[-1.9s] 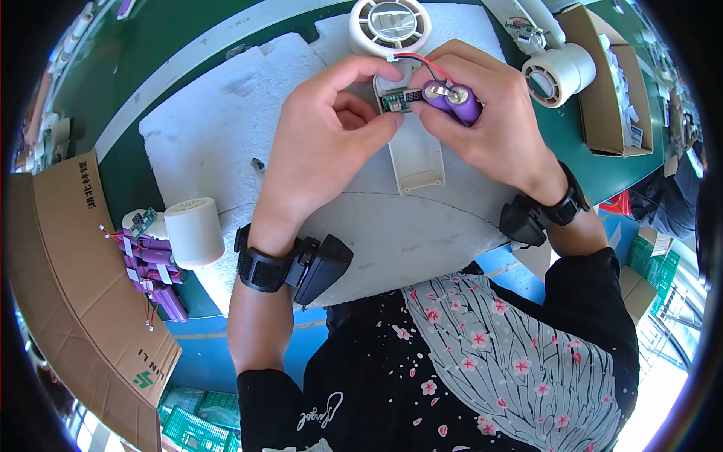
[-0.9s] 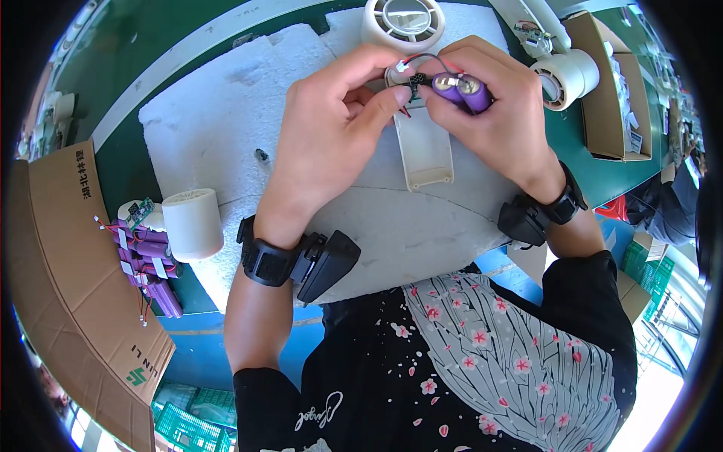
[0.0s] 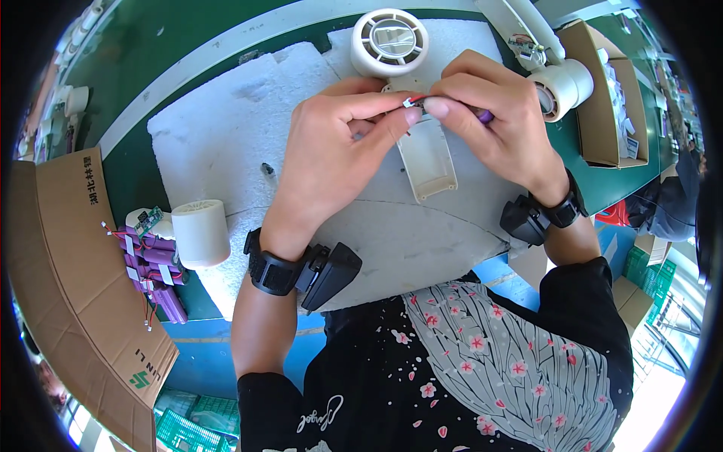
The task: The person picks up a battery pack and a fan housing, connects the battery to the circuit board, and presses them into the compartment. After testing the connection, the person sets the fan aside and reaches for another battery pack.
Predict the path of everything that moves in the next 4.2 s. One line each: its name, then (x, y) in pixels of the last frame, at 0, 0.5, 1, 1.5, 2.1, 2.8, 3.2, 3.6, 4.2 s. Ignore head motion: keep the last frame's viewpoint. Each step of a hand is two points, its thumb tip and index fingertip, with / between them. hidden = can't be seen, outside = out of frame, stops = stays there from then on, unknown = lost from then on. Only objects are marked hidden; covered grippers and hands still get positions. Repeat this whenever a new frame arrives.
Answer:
purple battery pack: (482, 114) (483, 132) (485, 134) (475, 141) (470, 145) (468, 140) (465, 145) (466, 137) (462, 122)
left hand: (410, 120)/(411, 96) (412, 120)/(414, 98) (410, 116)/(410, 99) (400, 130)/(410, 99) (396, 131)/(415, 95) (399, 131)/(418, 97) (396, 126)/(419, 94) (394, 136)/(421, 103) (401, 136)/(420, 107)
right hand: (435, 106)/(442, 100) (437, 121)/(455, 124) (441, 121)/(442, 114) (436, 133)/(435, 127) (438, 139)/(436, 135) (429, 144)/(430, 139) (425, 140)/(426, 135) (429, 125)/(426, 98) (432, 128)/(421, 97)

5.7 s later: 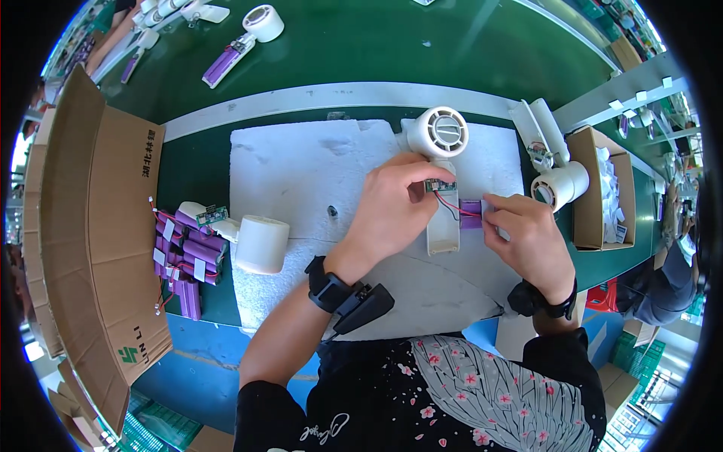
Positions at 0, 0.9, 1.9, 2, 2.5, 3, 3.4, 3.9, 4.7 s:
purple battery pack: (478, 214) (473, 202) (484, 226) (481, 233) (476, 232) (440, 234) (440, 229) (444, 226) (447, 218)
left hand: (429, 197)/(448, 181) (428, 194)/(447, 174) (425, 195)/(441, 173) (428, 197)/(441, 173) (435, 197)/(444, 172) (432, 192)/(440, 174) (428, 194)/(443, 173) (430, 194)/(444, 173) (434, 216)/(444, 178)
right hand: (490, 227)/(490, 218) (490, 220)/(490, 214) (482, 244)/(460, 191) (486, 249)/(459, 189) (490, 269)/(464, 190) (450, 270)/(446, 200) (450, 263)/(447, 214) (450, 258)/(449, 219) (447, 254)/(444, 197)

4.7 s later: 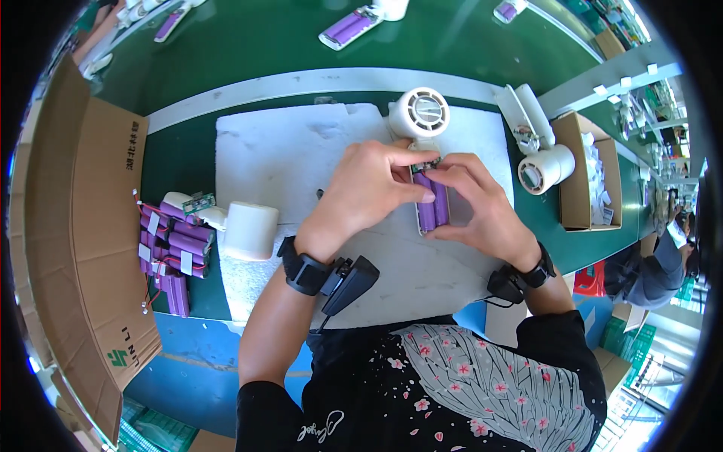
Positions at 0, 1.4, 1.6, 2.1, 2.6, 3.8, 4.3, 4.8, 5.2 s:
white handheld fan housing: (425, 156) (460, 26) stops
purple battery pack: (432, 201) (459, 35) stops
white handheld fan housing: hidden outside outside (434, 128) hidden (424, 154) stops
purple battery pack: hidden (200, 193) (200, 193) (200, 193) (200, 193) (459, 179) (454, 180) (453, 182) (446, 189)
left hand: (421, 196)/(429, 158) (444, 140)/(430, 155) (429, 126)/(419, 146) (448, 149)/(430, 119) (437, 154)/(432, 143) (416, 187)/(410, 160) (394, 179)/(413, 158) (405, 172)/(422, 163) (414, 184)/(418, 176)
right hand: (435, 235)/(430, 175) outside outside (449, 208)/(447, 204) (169, 198)/(175, 175) (428, 177)/(425, 162) (425, 183)/(423, 172) stops

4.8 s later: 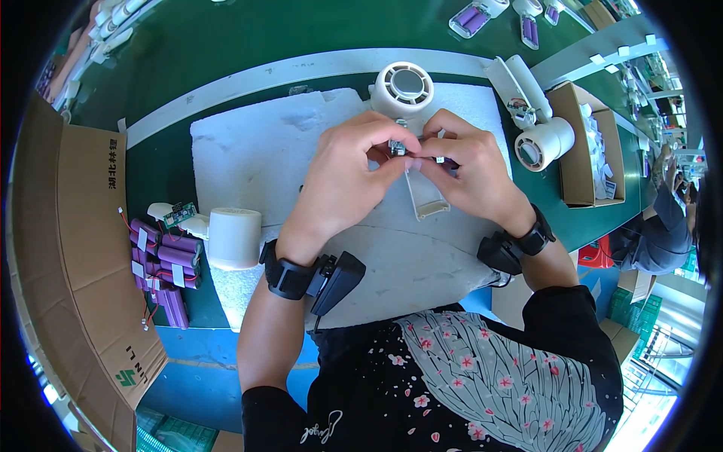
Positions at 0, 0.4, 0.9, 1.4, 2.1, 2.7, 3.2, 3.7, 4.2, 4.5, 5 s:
small green circuit board: (396, 148) (393, 162) (396, 162) (399, 163) (394, 156) (390, 151) (394, 144) (398, 144) (399, 144) (403, 143) (413, 142)
left hand: (395, 160)/(413, 149) (406, 172)/(410, 163) (418, 144)/(404, 158) (411, 134)/(406, 157) (402, 159)/(402, 153) (392, 169)/(404, 140) (394, 168)/(399, 136) (394, 166)/(398, 137) (393, 167)/(403, 133) (388, 162)/(404, 128) (398, 159)/(407, 128)
right hand: (419, 168)/(416, 157) (420, 172)/(420, 161) (419, 163)/(418, 145) (423, 159)/(422, 148) (419, 166)/(413, 155) (416, 176)/(410, 163) (418, 173)/(413, 162) (419, 171)/(415, 162) (418, 170)/(415, 162) (416, 170)/(417, 166) (414, 160)/(413, 127)

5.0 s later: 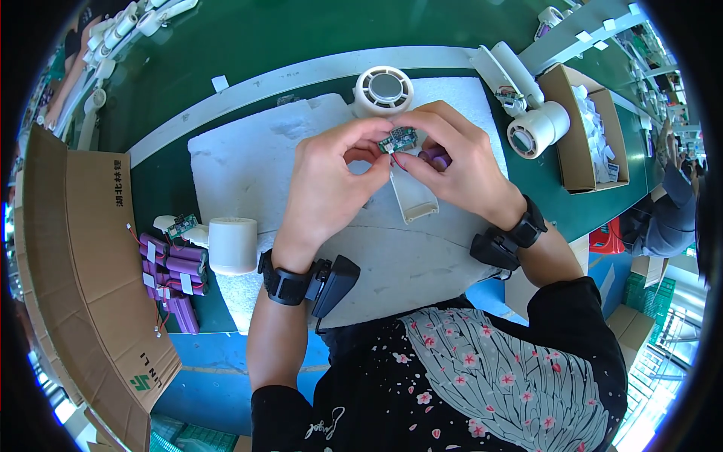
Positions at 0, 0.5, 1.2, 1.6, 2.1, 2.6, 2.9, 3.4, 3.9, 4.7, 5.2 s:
purple battery pack: (436, 159) (439, 152) (435, 151) (447, 149) (447, 150) (445, 153) (444, 149) (446, 157) (442, 152) (437, 156) (434, 156)
small green circuit board: (399, 140) (404, 140) (400, 141) (401, 142) (395, 149) (397, 149) (395, 154) (379, 141) (381, 142) (372, 144) (377, 137)
left hand: (385, 158)/(392, 127) (385, 156)/(390, 132) (382, 156)/(386, 135) (384, 161)/(388, 140) (386, 164)/(389, 129) (380, 152)/(393, 127) (379, 156)/(404, 137) (374, 160)/(388, 134) (376, 159)/(386, 133) (365, 159)/(374, 134) (369, 153)/(381, 127)
right hand: (402, 157)/(397, 125) (404, 155)/(399, 124) (400, 153)/(393, 125) (414, 150)/(404, 130) (414, 151)/(406, 137) (412, 149)/(407, 134) (413, 156)/(414, 132) (445, 173)/(426, 132) (443, 167)/(455, 163) (439, 161)/(443, 160) (440, 159)/(445, 151)

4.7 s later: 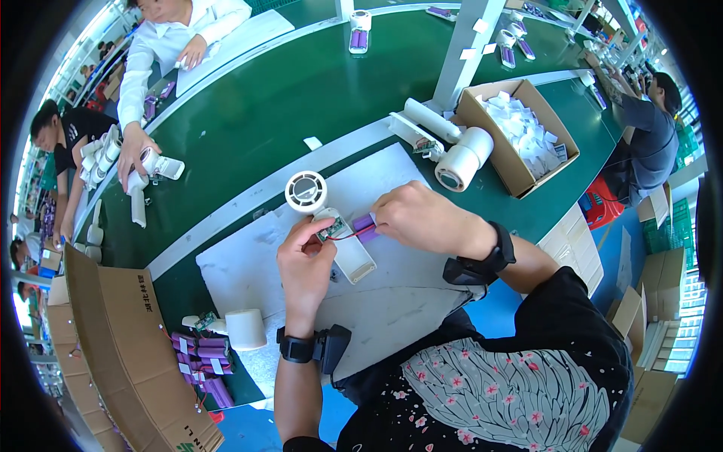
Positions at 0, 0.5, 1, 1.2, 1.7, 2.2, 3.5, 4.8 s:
white handheld fan housing: (329, 224) (329, 224) (329, 224) (329, 224) (329, 224) (329, 224) (332, 220) (300, 133)
purple battery pack: (368, 227) (365, 228) (368, 223) (368, 223) (381, 243) (374, 233) (354, 252) (313, 148)
left hand: (329, 243)/(330, 221) (332, 237)/(333, 214) (336, 236)/(340, 212) (330, 240)/(333, 216) (335, 239)/(335, 215) (342, 237)/(338, 214) (338, 238)/(338, 211) (337, 214)/(314, 186)
right hand: (388, 225)/(391, 222) (389, 223)/(390, 215) (518, 106)/(519, 93) (402, 201)/(382, 172) (386, 251)/(349, 220) (409, 261)/(354, 219) (379, 272)/(368, 250) (339, 157)/(313, 122)

